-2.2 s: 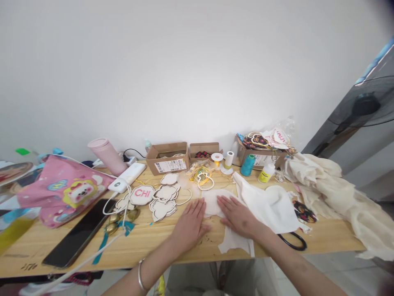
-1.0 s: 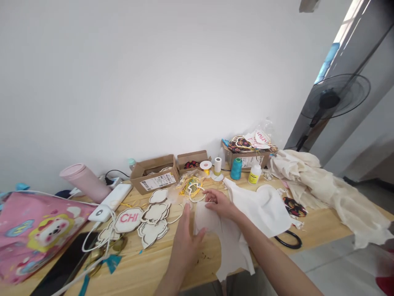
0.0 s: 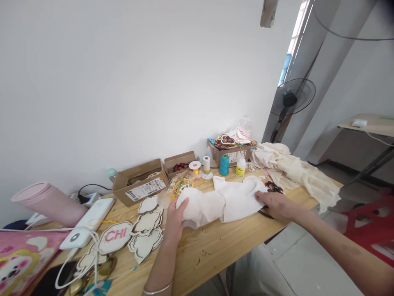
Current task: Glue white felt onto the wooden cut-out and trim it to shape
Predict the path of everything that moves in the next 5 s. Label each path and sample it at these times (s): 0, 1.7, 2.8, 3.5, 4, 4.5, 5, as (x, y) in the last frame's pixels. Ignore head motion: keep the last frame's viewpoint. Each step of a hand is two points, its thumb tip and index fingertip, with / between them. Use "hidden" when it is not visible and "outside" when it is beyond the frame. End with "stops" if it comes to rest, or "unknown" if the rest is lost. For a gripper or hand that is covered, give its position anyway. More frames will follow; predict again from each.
black-handled scissors: (266, 211) (224, 239) (217, 223) (221, 222) (223, 221) (221, 219) (219, 217)
white felt sheet: (237, 199) (233, 192) (231, 190) stops
felt-covered wooden cut-out: (193, 206) (196, 196) (196, 201) (195, 202) (192, 200) (193, 204) (193, 205)
right hand: (267, 205)/(257, 198) (225, 231)/(213, 233) (213, 216)/(210, 224) unknown

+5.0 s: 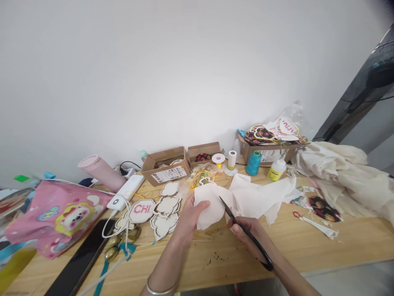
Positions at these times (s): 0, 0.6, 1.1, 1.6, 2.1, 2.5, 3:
black-handled scissors: (239, 227) (240, 230) (237, 228) (237, 237) (238, 235) (235, 227) (235, 224)
felt-covered wooden cut-out: (209, 204) (210, 207) (210, 210) (213, 212) (216, 215) (215, 213) (214, 212)
left hand: (211, 200)/(209, 191) (211, 204)/(210, 195) (211, 206)/(211, 197) (213, 207)/(215, 197) (217, 210)/(216, 200) (216, 207)/(215, 199) (216, 207)/(215, 198)
right hand: (231, 225)/(230, 233) (238, 229)/(230, 234) (229, 225)/(232, 236) (229, 227)/(228, 237) (233, 223)/(228, 239) (229, 216)/(226, 229) (228, 212)/(226, 228)

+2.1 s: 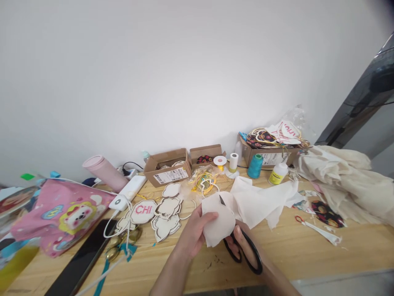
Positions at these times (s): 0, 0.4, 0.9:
black-handled scissors: (239, 238) (236, 230) (236, 226)
right hand: (235, 225)/(229, 242) (230, 218)/(227, 232) (229, 215)/(228, 231)

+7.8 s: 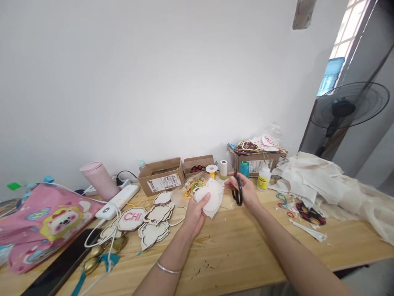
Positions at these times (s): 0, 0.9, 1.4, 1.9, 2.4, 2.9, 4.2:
black-handled scissors: (237, 187) (235, 192) (232, 195) (229, 194) (232, 194) (219, 204) (222, 202)
felt-covered wooden cut-out: (210, 197) (209, 197) (213, 196) (201, 189) (213, 198) (195, 188) (198, 188)
left hand: (212, 194)/(211, 188) (212, 195)/(211, 185) (216, 196)/(217, 190) (207, 190)/(204, 184) (218, 201)/(217, 191) (202, 190)/(199, 184) (206, 191)/(203, 185)
right hand: (230, 178)/(230, 175) (229, 182)/(224, 180) (220, 192)/(221, 185) (219, 191)/(219, 186) (221, 192)/(222, 186) (213, 202)/(209, 204) (212, 199)/(209, 205)

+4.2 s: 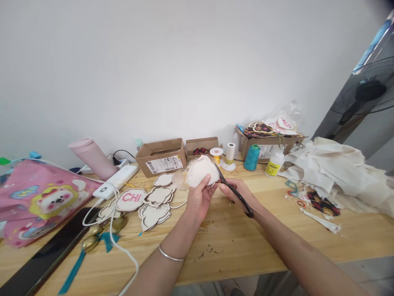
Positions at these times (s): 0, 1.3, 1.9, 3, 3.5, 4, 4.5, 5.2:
black-handled scissors: (231, 189) (240, 182) (245, 182) (241, 183) (221, 198) (245, 180) (237, 184) (236, 184)
felt-covered wooden cut-out: (202, 172) (219, 183) (223, 184) (221, 186) (216, 178) (222, 182) (217, 189) (217, 191)
left hand: (210, 175)/(208, 169) (215, 176)/(217, 173) (216, 177)/(218, 171) (219, 179)/(217, 180) (217, 178)/(217, 177) (220, 181)/(220, 177) (217, 178)/(215, 175) (215, 178)/(216, 178)
right hand: (219, 185)/(214, 190) (224, 182)/(224, 172) (228, 179)/(230, 169) (224, 183)/(226, 171) (222, 193)/(212, 189) (228, 178)/(230, 165) (221, 186)/(223, 170) (221, 185)/(223, 170)

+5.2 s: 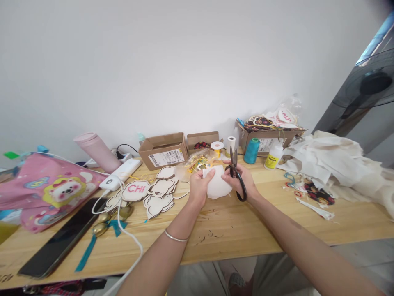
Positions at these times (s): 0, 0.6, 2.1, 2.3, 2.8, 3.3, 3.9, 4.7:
black-handled scissors: (236, 175) (231, 176) (234, 176) (234, 175) (235, 177) (243, 172) (234, 176) (244, 171)
felt-covered wooden cut-out: (217, 182) (215, 183) (221, 185) (221, 186) (221, 185) (227, 178) (218, 183) (226, 174)
left hand: (215, 169)/(216, 170) (216, 169)/(213, 171) (220, 174)/(217, 173) (217, 171)/(216, 174) (219, 174)/(217, 173) (222, 179)/(222, 168) (219, 174)/(215, 173) (223, 178)/(222, 173)
right hand: (221, 176)/(223, 162) (217, 181)/(218, 166) (220, 177)/(221, 163) (220, 176)/(221, 163) (221, 176)/(222, 163) (228, 169)/(230, 158) (219, 181)/(220, 164) (228, 170)/(231, 158)

